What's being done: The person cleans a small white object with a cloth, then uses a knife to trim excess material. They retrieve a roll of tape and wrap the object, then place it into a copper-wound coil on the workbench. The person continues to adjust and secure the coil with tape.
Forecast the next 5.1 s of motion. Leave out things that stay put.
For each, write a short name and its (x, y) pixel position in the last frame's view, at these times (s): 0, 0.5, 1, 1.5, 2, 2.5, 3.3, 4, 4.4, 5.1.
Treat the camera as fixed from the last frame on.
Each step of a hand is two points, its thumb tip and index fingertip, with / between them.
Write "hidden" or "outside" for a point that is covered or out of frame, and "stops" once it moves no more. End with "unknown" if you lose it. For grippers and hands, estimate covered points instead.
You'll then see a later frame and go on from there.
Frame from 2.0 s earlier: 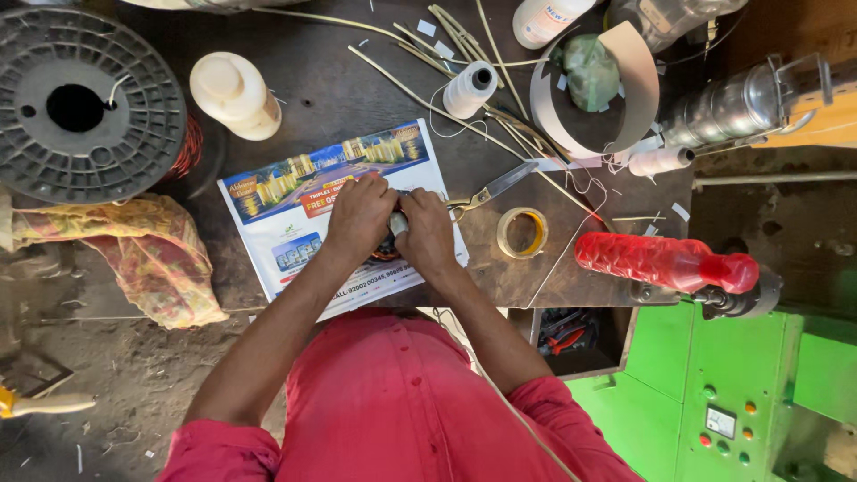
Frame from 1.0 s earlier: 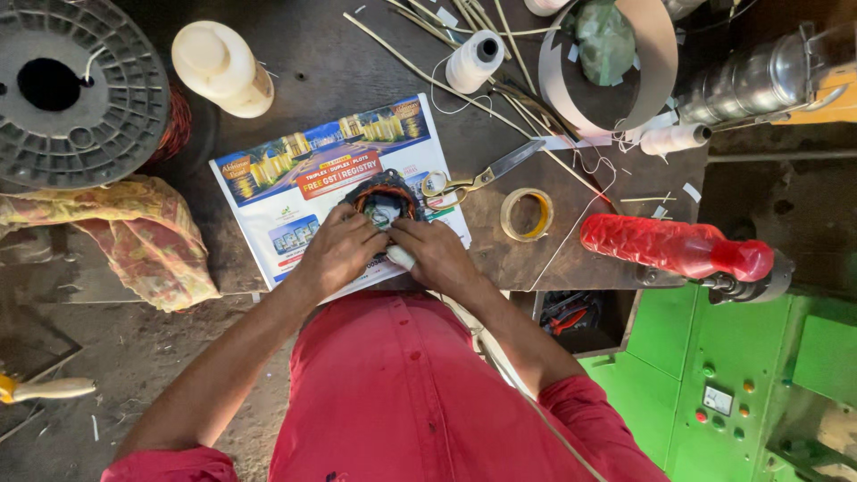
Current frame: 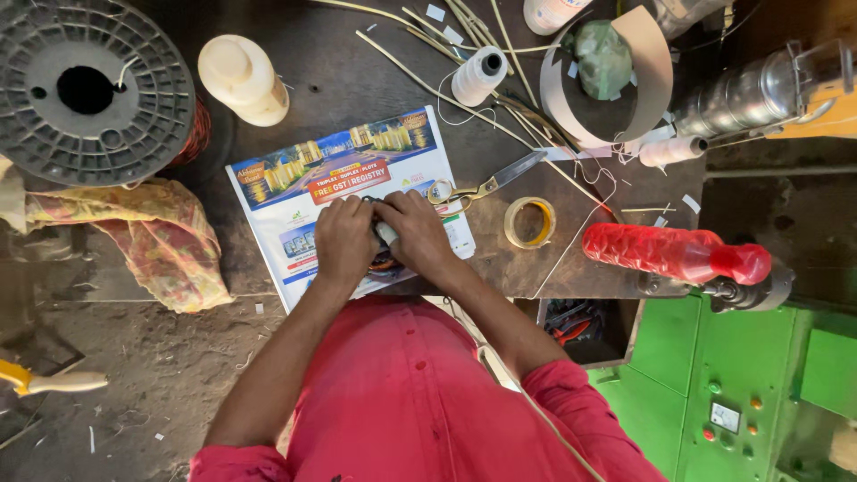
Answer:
copper-wound motor stator: (383, 241) (381, 237) (383, 235) (381, 237) (385, 241) (372, 225) (365, 229) (362, 215) (359, 210) (351, 209)
long thin flexible blade strip: hidden hidden hidden hidden hidden hidden (558, 118) (377, 195) (372, 193) (379, 201)
left hand: (366, 218)/(370, 211) (375, 218)/(371, 212) (368, 223)/(372, 207) (365, 226)/(384, 211) (381, 223)/(392, 216) (359, 209)/(371, 198) (305, 268)/(290, 257) (362, 216)/(357, 190) (355, 221)/(354, 197) (389, 228)/(368, 188)
right hand: (397, 234)/(375, 205) (387, 225)/(384, 200) (398, 237)/(397, 208) (395, 239)/(396, 210) (405, 244)/(418, 214) (461, 265)/(474, 241) (542, 168)/(549, 151) (415, 237)/(397, 204) (402, 235)/(389, 206) (402, 224)/(387, 199)

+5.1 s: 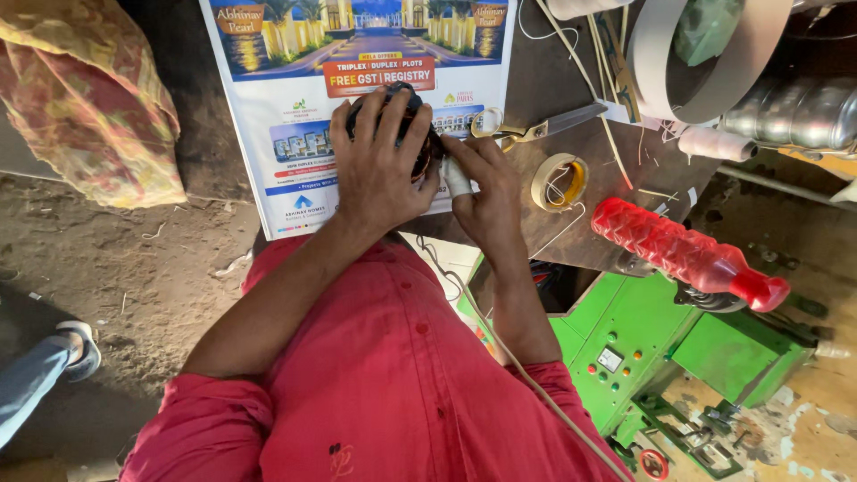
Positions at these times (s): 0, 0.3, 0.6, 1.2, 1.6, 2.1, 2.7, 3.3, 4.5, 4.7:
copper-wound motor stator: (395, 134) (395, 136) (396, 135) (388, 169) stops
long thin flexible blade strip: (431, 131) (431, 126) (422, 118) (405, 142) (417, 164) (417, 188) (417, 214) hidden (429, 256) (422, 254)
left hand: (432, 167)/(423, 111) (427, 154)/(419, 115) (428, 161)/(421, 112) (411, 218)/(407, 133) (409, 226)/(425, 143) (412, 223)/(424, 143) (417, 221)/(425, 142) (417, 220)/(422, 144) (408, 205)/(421, 145) (417, 212)/(421, 142)
right hand: (452, 168)/(446, 134) (446, 170)/(441, 138) (443, 178)/(439, 142) (429, 191)/(419, 152) (445, 184)/(440, 158) (448, 177)/(437, 159) (443, 185)/(434, 168) (447, 181)/(437, 162) (418, 244)/(413, 210) (408, 250)/(407, 221)

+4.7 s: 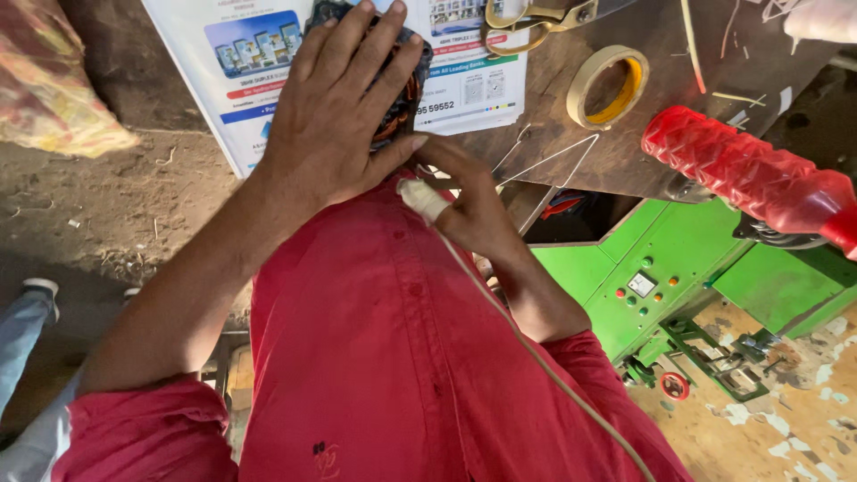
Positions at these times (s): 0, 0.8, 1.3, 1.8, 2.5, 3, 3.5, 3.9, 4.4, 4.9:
copper-wound motor stator: (367, 78) (375, 76) (380, 82) (380, 79) (373, 84) (358, 98) (355, 84) (363, 78) (368, 67) (372, 65)
long thin flexible blade strip: (437, 179) (404, 157) (404, 157) (404, 157) (404, 157) (404, 157) (404, 157) (418, 147) (417, 129) (400, 119)
loose piece of white string: (596, 137) (596, 137) (603, 135) (681, 86) (682, 69) stops
left hand: (411, 140)/(408, 39) (409, 128)/(406, 43) (407, 130)/(405, 36) (410, 130)/(412, 38) (413, 144)/(402, 28) (349, 173)/(260, 97) (350, 143)/(285, 82) (357, 144)/(351, 120) (384, 131)/(360, 119) (368, 127)/(362, 122)
right hand: (400, 190)/(398, 152) (595, 229)/(584, 206) (589, 171)/(620, 130) (719, 65)/(749, 52) (469, 118)/(500, 19) (280, 38)/outside (353, 70)/outside (416, 172)/(397, 157) (408, 161)/(393, 147) (411, 156)/(401, 141)

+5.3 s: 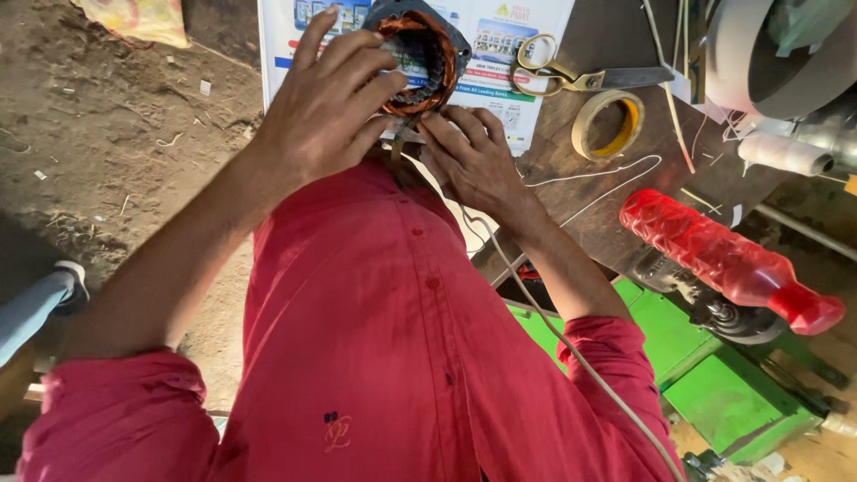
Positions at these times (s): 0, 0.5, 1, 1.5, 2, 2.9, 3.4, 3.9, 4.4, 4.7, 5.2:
long thin flexible blade strip: (398, 145) (405, 153) (412, 161) (392, 179) (451, 81) (346, 110) (339, 144) (318, 122) (340, 96) (338, 79) (319, 61)
left hand: (385, 127)/(393, 90) (387, 122)/(387, 103) (378, 123)/(388, 108) (355, 134)/(369, 110) (371, 136)/(367, 75) (366, 94)/(349, 89) (356, 114)/(345, 102) (358, 79)/(297, 27) (362, 71)/(320, 25) (363, 71)/(339, 38) (358, 72)/(340, 33)
right hand: (425, 150)/(419, 123) (418, 155)/(413, 127) (416, 157)/(419, 129) (413, 155)/(416, 126) (392, 163)/(413, 128) (386, 167)/(391, 137) (389, 179)/(391, 143) (386, 170)/(386, 137) (382, 150)/(375, 122) (374, 156)/(373, 127) (365, 154)/(361, 121)

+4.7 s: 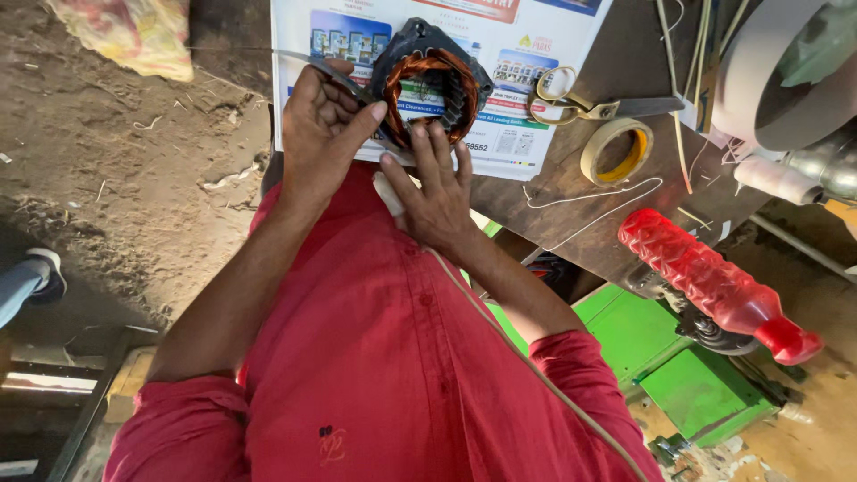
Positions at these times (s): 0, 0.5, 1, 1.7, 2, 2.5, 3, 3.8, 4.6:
long thin flexible blade strip: (335, 75) (331, 65) (358, 89) (435, 16) (419, 27) (375, 55) (458, 33) (403, 31) (404, 56)
left hand: (380, 106)/(355, 70) (375, 108)/(356, 66) (366, 112)/(369, 100) (387, 100)/(381, 81) (379, 100)/(382, 86) (367, 105)/(367, 101) (383, 98)/(386, 88) (389, 82)/(384, 75) (401, 84)/(395, 64)
right hand: (384, 183)/(386, 158) (375, 181)/(374, 152) (389, 171)/(373, 137) (387, 167)/(370, 137) (383, 168)/(371, 138) (387, 169)/(371, 138) (383, 166)/(370, 136) (396, 123)/(463, 41) (402, 114)/(472, 55)

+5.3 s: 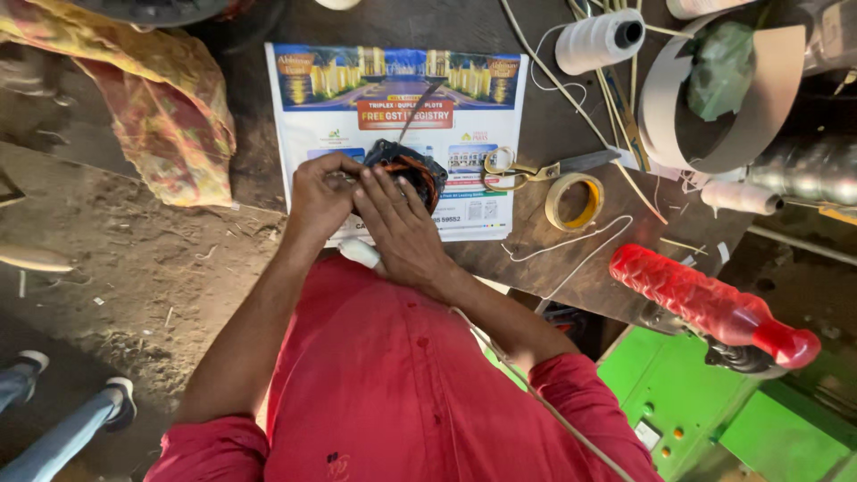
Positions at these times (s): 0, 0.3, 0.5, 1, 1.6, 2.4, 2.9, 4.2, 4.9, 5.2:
long thin flexible blade strip: (412, 114) (417, 120) (427, 134) (432, 138) (415, 139) (423, 137) (416, 145) hidden hidden hidden
left hand: (362, 178)/(362, 169) (393, 157)/(383, 154) (409, 145)/(401, 144) (411, 162)/(406, 155) (408, 161)/(402, 143) (398, 154)/(397, 141) (393, 146)/(398, 142) (416, 172)/(422, 157) (429, 247)/(435, 159) (429, 243)/(435, 160)
right hand: (367, 234)/(357, 185) (375, 246)/(354, 213) (375, 242)/(353, 211) (378, 246)/(353, 209) (374, 245)/(366, 203) (376, 240)/(365, 188) (382, 243)/(365, 187) (436, 233)/(461, 198) (443, 236)/(445, 197) (453, 208)/(445, 184)

